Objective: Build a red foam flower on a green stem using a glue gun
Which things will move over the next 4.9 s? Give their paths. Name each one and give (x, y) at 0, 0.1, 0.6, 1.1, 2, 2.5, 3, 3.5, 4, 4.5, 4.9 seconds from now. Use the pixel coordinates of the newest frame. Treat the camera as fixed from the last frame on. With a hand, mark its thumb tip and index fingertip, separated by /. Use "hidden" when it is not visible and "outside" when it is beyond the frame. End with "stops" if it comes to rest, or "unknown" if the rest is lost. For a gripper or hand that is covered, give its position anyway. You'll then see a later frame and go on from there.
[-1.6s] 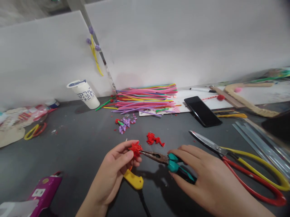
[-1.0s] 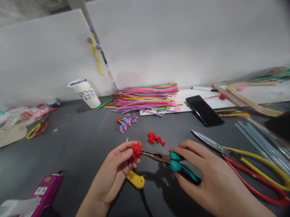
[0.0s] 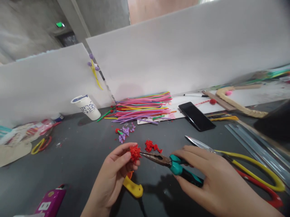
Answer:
teal-handled needle-nose pliers: (171, 163) (169, 164) (167, 163) (166, 163) (164, 161) (165, 160) (164, 161) (163, 162) (165, 165) (165, 162) (164, 160)
left hand: (134, 151)/(135, 144) (133, 152)/(135, 146) (133, 151)/(134, 145) (135, 152)/(135, 145) (136, 153)/(135, 147) (135, 151)/(134, 147) (136, 152)/(134, 147) (137, 153)/(137, 149) (139, 154)/(139, 150) (131, 148)/(131, 146) (133, 149)/(133, 146)
right hand: (180, 171)/(174, 169) (179, 172)/(175, 173) (177, 169)/(170, 167) (176, 167)/(167, 162) (171, 165)/(167, 154) (172, 164)/(167, 155) (173, 165)/(167, 157) (170, 166)/(166, 159) (174, 169)/(168, 167) (172, 166)/(166, 158) (169, 165)/(164, 156)

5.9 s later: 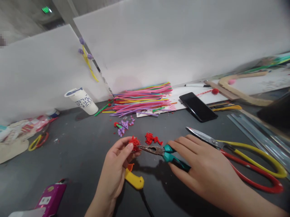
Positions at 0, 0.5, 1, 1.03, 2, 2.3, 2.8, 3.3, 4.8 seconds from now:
red flower with green stem: (134, 143) (135, 144) (135, 143) (135, 143) (135, 144) (135, 144) (135, 144) (135, 144) (138, 154)
teal-handled needle-nose pliers: (164, 152) (166, 151) (166, 151) (166, 151) (166, 151) (166, 151) (165, 152) (166, 152) (168, 162)
left hand: (133, 142)/(134, 138) (134, 146)/(135, 137) (134, 146)/(134, 137) (134, 146)/(134, 137) (136, 147)/(136, 137) (136, 147)/(135, 137) (134, 147)/(135, 137) (135, 147)/(135, 137) (137, 156)/(140, 146)
right hand: (170, 158)/(165, 147) (172, 155)/(167, 146) (173, 155)/(167, 149) (173, 155)/(167, 149) (173, 156)/(166, 147) (173, 155)/(167, 146) (173, 157)/(167, 147) (173, 157)/(166, 146) (176, 169)/(181, 174)

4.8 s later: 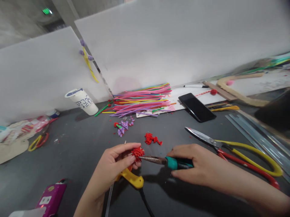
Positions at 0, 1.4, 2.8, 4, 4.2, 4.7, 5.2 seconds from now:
red flower with green stem: (138, 153) (136, 145) (133, 143) stops
teal-handled needle-nose pliers: (167, 162) (166, 152) (167, 154) (166, 152) stops
left hand: (136, 155)/(139, 145) (136, 148)/(137, 139) (128, 142)/(129, 140) (135, 147)/(131, 139) (135, 147)/(131, 139) (132, 142)/(132, 137) (133, 144)/(132, 135)
right hand: (175, 168)/(179, 173) (173, 155)/(168, 152) (174, 158)/(165, 150) (173, 157)/(166, 148) (172, 157)/(165, 148) stops

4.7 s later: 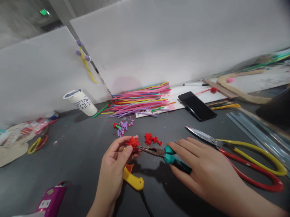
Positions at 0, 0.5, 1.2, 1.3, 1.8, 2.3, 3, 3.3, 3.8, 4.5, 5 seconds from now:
teal-handled needle-nose pliers: (164, 154) (164, 153) (165, 154) (165, 155) (165, 156) (167, 153) (164, 154) (164, 156) (165, 160) (164, 155) (165, 152)
right hand: (171, 158)/(166, 148) (170, 158)/(165, 147) (172, 160)/(170, 159) (172, 161)/(172, 164) (172, 164)/(171, 164) (175, 157)/(166, 147) (170, 160)/(164, 151) (173, 162)/(168, 162) (171, 168)/(170, 171) (171, 161)/(166, 156) (172, 156)/(166, 147)

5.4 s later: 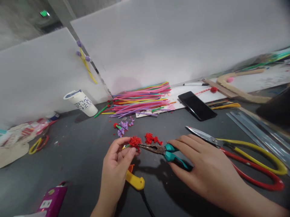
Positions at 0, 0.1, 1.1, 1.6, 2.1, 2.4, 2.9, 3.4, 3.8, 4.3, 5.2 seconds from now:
red flower with green stem: (135, 142) (135, 142) (135, 147) (133, 145) (134, 145) (134, 146) (131, 144) (133, 145) stops
right hand: (172, 156)/(166, 147) (171, 156)/(165, 147) (171, 162)/(168, 162) (172, 159)/(163, 151) (170, 159)/(165, 156) (171, 160)/(170, 165) (172, 160)/(164, 154) (170, 157)/(164, 151) (172, 156)/(165, 147) (173, 159)/(166, 148) (170, 160)/(165, 156)

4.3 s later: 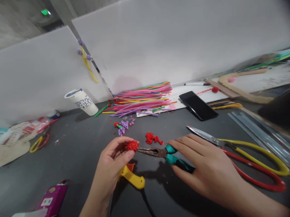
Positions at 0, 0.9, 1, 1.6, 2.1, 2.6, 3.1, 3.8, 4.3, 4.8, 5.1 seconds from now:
red flower with green stem: (132, 146) (133, 147) (133, 147) (133, 145) (133, 149) (134, 157) (133, 159) (133, 161) (133, 160) (136, 158) (136, 159)
left hand: (135, 149)/(132, 140) (136, 149)/(133, 139) (135, 149)/(133, 139) (133, 149)/(132, 138) (130, 144)/(138, 140) (133, 147)/(140, 150) (135, 149)/(141, 154) (135, 150)/(141, 156) (135, 150)/(142, 156) (125, 152)/(142, 145) (139, 160)/(143, 147)
right hand: (174, 158)/(167, 147) (171, 160)/(166, 155) (172, 160)/(166, 158) (174, 154)/(168, 150) (174, 157)/(166, 152) (174, 156)/(166, 151) (174, 158)/(165, 152) (173, 160)/(165, 153) (174, 159)/(168, 158) (174, 157)/(165, 150) (174, 158)/(165, 147)

